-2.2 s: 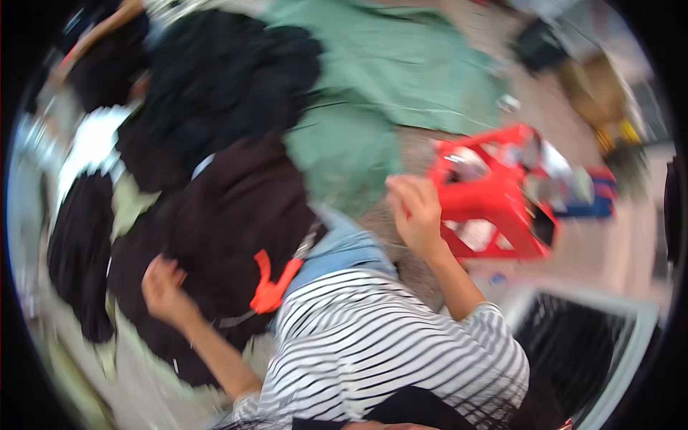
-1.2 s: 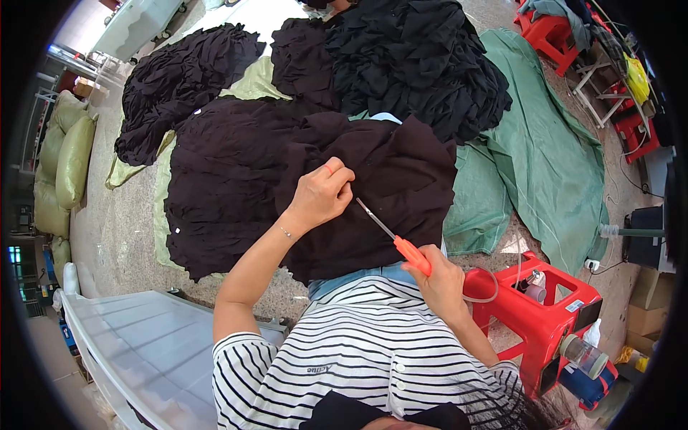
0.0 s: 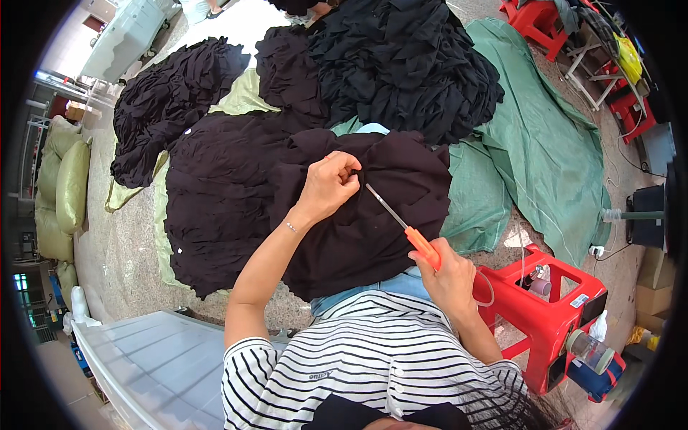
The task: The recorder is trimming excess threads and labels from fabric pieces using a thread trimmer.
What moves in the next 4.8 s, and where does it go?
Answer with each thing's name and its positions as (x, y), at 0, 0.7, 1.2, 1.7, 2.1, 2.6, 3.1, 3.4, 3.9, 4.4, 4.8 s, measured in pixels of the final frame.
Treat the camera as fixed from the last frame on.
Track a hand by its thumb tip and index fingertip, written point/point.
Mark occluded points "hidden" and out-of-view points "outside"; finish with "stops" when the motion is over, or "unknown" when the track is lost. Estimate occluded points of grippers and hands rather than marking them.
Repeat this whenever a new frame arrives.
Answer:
orange thread trimmer with metal nozzle: (423, 246) (443, 281) (436, 288) (436, 290) (429, 290) (435, 287) (432, 282) (505, 254) (501, 247) (503, 225) (498, 216)
dark brown garment: (371, 204) (367, 213) (365, 217) (367, 211) (369, 212) (366, 209) (367, 208) (356, 195) (364, 209) (249, 138) (232, 75)
left hand: (354, 175)/(355, 168) (373, 222)/(371, 212) (375, 224)/(370, 218) (363, 227)/(354, 227) (366, 213)/(362, 216) (373, 202)/(363, 210) (401, 193)/(389, 195) (344, 105)/(342, 108) (411, 175)/(419, 159) (211, 47)/(214, 42) outside
right hand: (410, 255)/(432, 253) (434, 288)/(449, 278) (429, 297)/(444, 291) (429, 297)/(444, 290) (422, 297)/(439, 294) (422, 294)/(438, 286) (428, 290)/(443, 286) (492, 257)/(498, 256) (491, 248)/(498, 248) (494, 225)/(500, 227) (487, 216)/(497, 221)

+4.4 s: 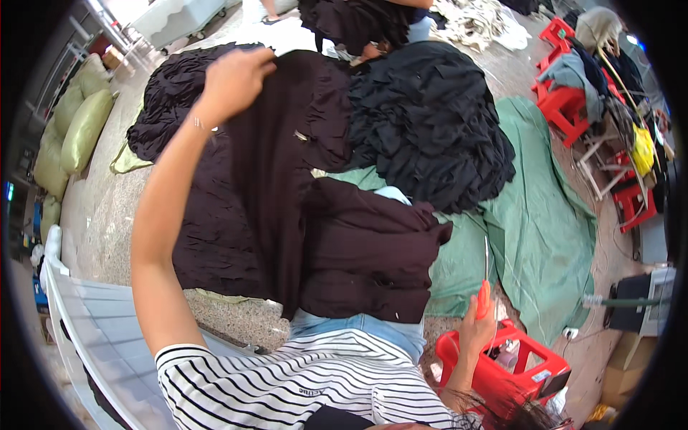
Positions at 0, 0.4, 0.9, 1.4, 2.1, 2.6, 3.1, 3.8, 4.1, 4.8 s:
orange thread trimmer with metal nozzle: (484, 298) (480, 289) (471, 279) (454, 302) (400, 307) (516, 268) (479, 267) (417, 322) (416, 320) (447, 325)
dark brown garment: (271, 161) (271, 94) (322, 109) (322, 109) hidden hidden hidden hidden hidden hidden
dark brown garment: (365, 258) (365, 258) (365, 258) (365, 258) (346, 296) (364, 254) (373, 244) (379, 242) (379, 241) (374, 235)
left hand: (267, 67)/(270, 63) outside (332, 121)/(331, 124) (352, 286)/(355, 275) (308, 322)/(304, 292) (274, 259)/(262, 240) (325, 262)/(323, 242) (376, 260)/(362, 244) (377, 260)/(362, 243) (413, 241)/(409, 238)
right hand: (475, 297)/(480, 299) (471, 288)/(478, 293) (461, 281)/(469, 281) (444, 305)/(453, 304) (405, 311)/(409, 295) (497, 259)/(506, 250) (471, 267)/(482, 256) (404, 327)/(422, 326) (404, 325)/(421, 327) (433, 327)/(448, 326)

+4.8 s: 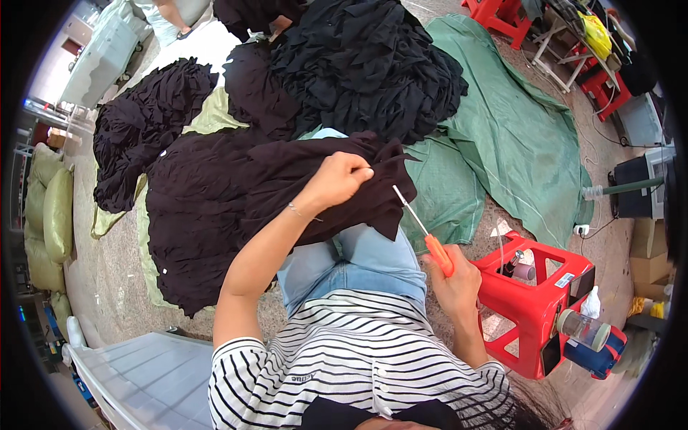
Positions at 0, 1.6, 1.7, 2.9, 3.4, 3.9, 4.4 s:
orange thread trimmer with metal nozzle: (437, 253) (418, 270) (418, 270) (429, 255) (465, 238) (486, 233) (479, 212)
dark brown garment: (328, 183) (321, 181) (321, 181) (328, 179) (327, 185) (331, 200) (191, 154)
left hand: (370, 175)/(366, 174) (350, 211)/(354, 206) (349, 211)/(352, 205) (368, 192)/(365, 185) (386, 171)/(380, 159) (381, 252)/(415, 216) (150, 88)/(161, 70)
right hand: (422, 258)/(440, 253) (407, 275)/(423, 270) (407, 276)/(423, 271) (418, 261)/(438, 263) (451, 239)/(462, 245) (475, 230)/(484, 236) (469, 213)/(478, 204)

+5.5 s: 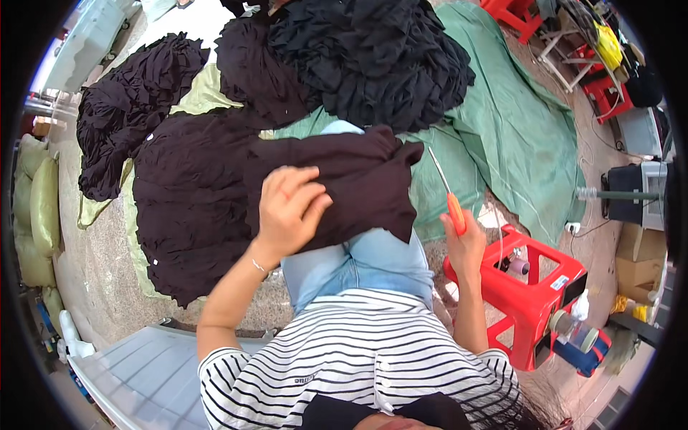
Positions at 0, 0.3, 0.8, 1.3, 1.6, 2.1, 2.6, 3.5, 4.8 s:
orange thread trimmer with metal nozzle: (456, 213) (447, 207) (505, 207) (591, 253) (501, 107) (438, 227) (406, 287) (350, 260) (350, 260)
dark brown garment: (344, 185) (344, 185) (355, 210) (386, 291) (346, 192) (330, 179) (340, 179) (352, 176) (325, 172)
left hand: (327, 200)/(319, 190) (304, 242)/(288, 225) (277, 233)/(258, 230) (277, 318)/(258, 300) (251, 182)/(240, 177) (371, 195)/(378, 184) (377, 191)/(377, 185) (363, 178)/(363, 179) (376, 180)/(369, 183)
right hand: (445, 216)/(454, 216) (434, 211)/(439, 208) (480, 205)/(493, 193) (568, 236)/(584, 226) (478, 116)/(499, 90) (426, 238)/(438, 222) (406, 292)/(407, 273) (532, 304)/(551, 314) (381, 198)/(392, 192)

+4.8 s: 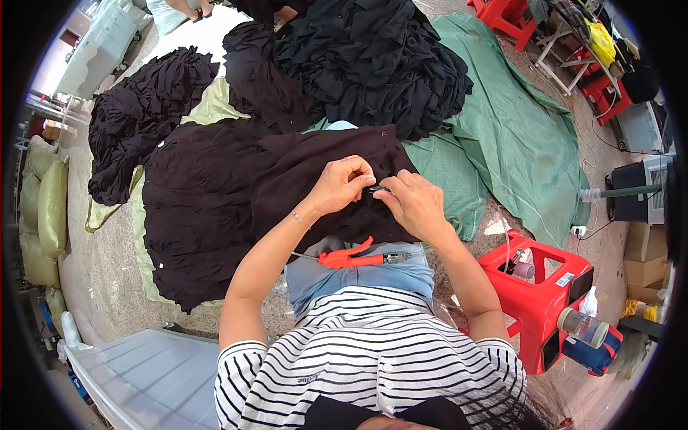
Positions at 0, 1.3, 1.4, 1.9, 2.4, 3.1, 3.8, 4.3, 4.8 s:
small black thread snips: (380, 189) hidden hidden hidden hidden hidden (407, 206) (388, 197) (385, 199)
left hand: (374, 178)/(367, 181) (353, 193)/(353, 189) (351, 191)/(351, 188) (360, 186)/(363, 180) (363, 188)/(362, 188) (369, 206)/(359, 190) (370, 199)/(365, 196) stops
right hand: (379, 194)/(389, 188) (556, 313)/(566, 312) (558, 312)/(568, 311) (362, 269)/(341, 249) (450, 268)/(462, 250) (545, 312)/(554, 311) (419, 209)/(419, 206) (390, 200)/(396, 196) (385, 202)/(392, 199)

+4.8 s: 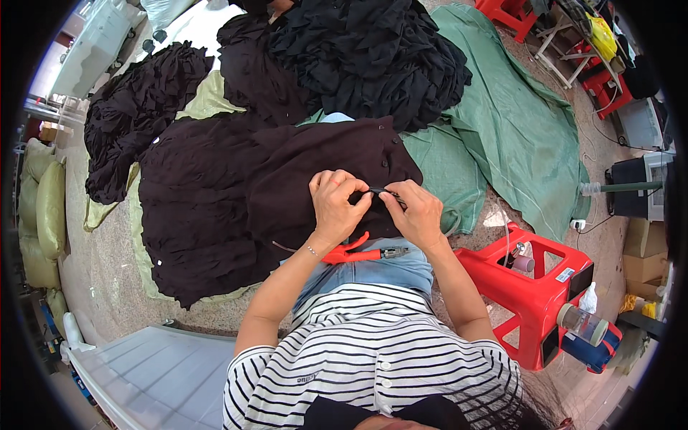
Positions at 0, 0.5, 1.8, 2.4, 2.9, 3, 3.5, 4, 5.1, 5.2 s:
orange thread trimmer with metal nozzle: (350, 255) (350, 255) (354, 262) (422, 247) (445, 235) (450, 232) (436, 223) (443, 271) (452, 283) (447, 282)
small black thread snips: (385, 191) (546, 277) hidden hidden hidden hidden hidden hidden hidden hidden
left hand: (367, 193)/(361, 191) (367, 197)/(361, 185) (361, 191)/(364, 186) (364, 190)/(366, 183) (377, 175)/(379, 167) (383, 166)/(386, 158) (367, 158)/(369, 156) (360, 217)/(363, 207) (387, 210)/(381, 210) (387, 203)/(382, 208)
right hand: (384, 195)/(392, 192) (547, 267)/(552, 266) (362, 257)/(354, 238) (411, 254)/(433, 254) (429, 240)/(448, 242) (435, 237)/(453, 239) (421, 229)/(442, 235) (427, 274)/(444, 267) (437, 287)/(453, 285) (434, 286)/(450, 287)

